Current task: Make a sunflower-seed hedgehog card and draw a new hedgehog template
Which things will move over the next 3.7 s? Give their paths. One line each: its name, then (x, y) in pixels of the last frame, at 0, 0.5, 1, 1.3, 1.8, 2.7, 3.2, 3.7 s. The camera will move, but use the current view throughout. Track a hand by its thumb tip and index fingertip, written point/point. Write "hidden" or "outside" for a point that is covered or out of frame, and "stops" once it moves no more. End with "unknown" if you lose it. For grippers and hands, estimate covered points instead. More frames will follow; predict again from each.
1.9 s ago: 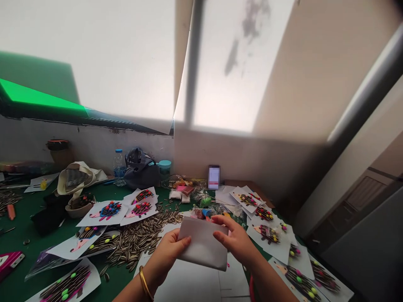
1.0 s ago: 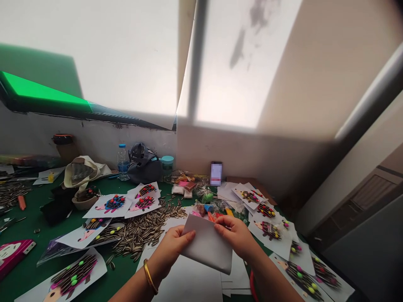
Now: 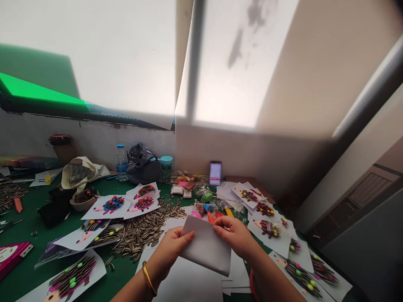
small folded white paper: (206, 245) (204, 245) (201, 231) (204, 236) (202, 240) (198, 219) (197, 211) (195, 218)
left hand: (196, 233)/(200, 237) (195, 234)/(197, 228) (197, 231)/(199, 226) (191, 228)/(197, 232) (185, 217)/(186, 225) (186, 222)/(186, 225) (177, 204)/(180, 208) (188, 211)/(190, 214)
right hand: (214, 227)/(213, 231) (213, 233)/(213, 238) (212, 224)/(210, 229) (213, 226)/(212, 231) (211, 231)/(212, 234) (212, 217)/(210, 219) (209, 211)/(206, 211) (212, 215)/(218, 200)

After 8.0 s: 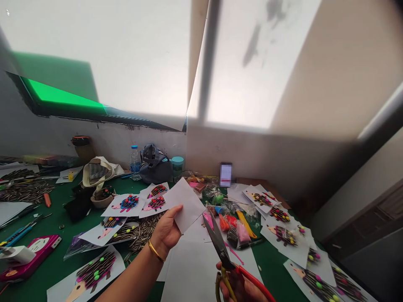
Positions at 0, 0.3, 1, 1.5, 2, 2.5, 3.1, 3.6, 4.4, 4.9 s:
small folded white paper: (184, 205) (190, 210) (192, 210) (190, 210) (195, 214) (199, 218) (202, 220) (208, 222) (214, 233) (218, 242)
scissors with red and yellow handles: hidden hidden (231, 257) (231, 255) (232, 258) (232, 254) (232, 252) (237, 249) (242, 249) (244, 249)
left hand: (184, 206)/(185, 199) (190, 210)/(190, 203) (190, 208)/(187, 200) (186, 208)/(185, 200) (193, 210)/(191, 202) (197, 214)/(195, 205) (199, 215)/(198, 206) (204, 216)/(201, 207) (211, 226)/(211, 218) (214, 233)/(214, 227)

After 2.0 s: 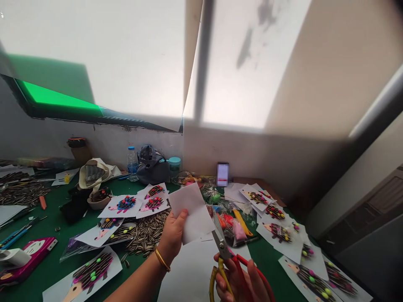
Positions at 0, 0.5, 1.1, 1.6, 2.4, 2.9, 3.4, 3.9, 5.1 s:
small folded white paper: (191, 213) (195, 217) (198, 219) (204, 221) (210, 231) (214, 240) (199, 232) (202, 238) (178, 220)
scissors with red and yellow handles: (226, 254) (227, 250) (229, 248) (235, 246) (242, 247) (243, 245) (262, 250) (261, 247) (261, 247)
large white paper sheet: (188, 272) (188, 272) (188, 272) (188, 272) (188, 272) (188, 272) (188, 272) (188, 272) (198, 268)
left hand: (189, 209)/(187, 202) (193, 213)/(191, 205) (195, 214)/(195, 206) (199, 215)/(198, 206) (207, 224)/(207, 217) (209, 231)/(211, 226) (197, 227)/(197, 220) (200, 231)/(199, 226) (174, 216)/(174, 212)
right hand: (248, 258)/(218, 259) (247, 253)/(219, 252) (247, 252)/(219, 250) (250, 249)/(227, 253) (253, 248)/(232, 260) (252, 246)/(228, 253) (265, 262)/(268, 249) (247, 242)/(246, 233) (197, 299)/(191, 261)

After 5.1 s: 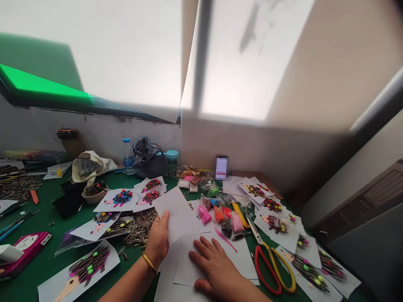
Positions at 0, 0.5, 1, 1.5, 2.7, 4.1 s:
small folded white paper: (176, 214) (188, 216) (198, 226) (203, 249) (197, 243) (197, 243)
black pen: hidden hidden hidden hidden (246, 242) (205, 251)
large white paper sheet: (196, 262) (198, 252) (196, 263) stops
left hand: (171, 210)/(172, 206) (184, 213)/(183, 208) (192, 222)/(193, 216) (193, 269)/(203, 260) (191, 255)/(198, 239) (184, 259)/(189, 235)
right hand: (195, 289)/(189, 253) (200, 271)/(195, 244) (214, 228)/(211, 228) (231, 235)/(228, 237) (245, 225)/(241, 216) (197, 249)/(194, 248)

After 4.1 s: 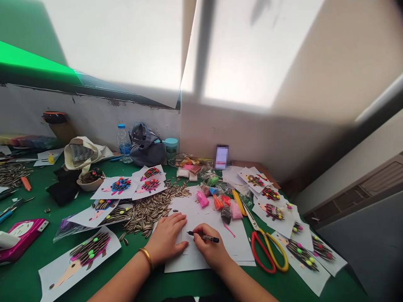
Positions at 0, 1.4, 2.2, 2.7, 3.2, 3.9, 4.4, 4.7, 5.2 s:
black pen: (204, 237) (207, 234) (202, 239) (205, 239) (212, 236) (209, 233) (210, 232) (212, 232) (213, 234)
right hand: (197, 235)/(193, 234) (200, 230)/(198, 231) (195, 237)/(192, 236) (198, 236)/(196, 238) (206, 232)/(205, 238) (202, 230)/(198, 228) (204, 228)/(202, 231) (205, 227)/(203, 232) (206, 229)/(205, 236)

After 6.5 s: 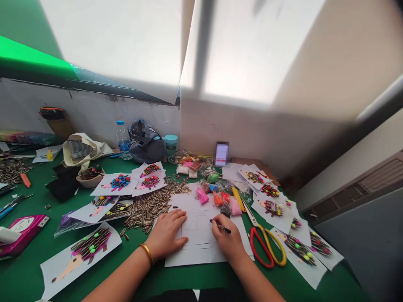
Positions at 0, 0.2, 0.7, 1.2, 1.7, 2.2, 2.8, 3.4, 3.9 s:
black pen: (221, 226) (222, 229) (213, 233) (224, 228) stops
right hand: (216, 223)/(214, 225) (216, 225)/(215, 230) (206, 229)/(203, 232) (217, 224)/(216, 229) stops

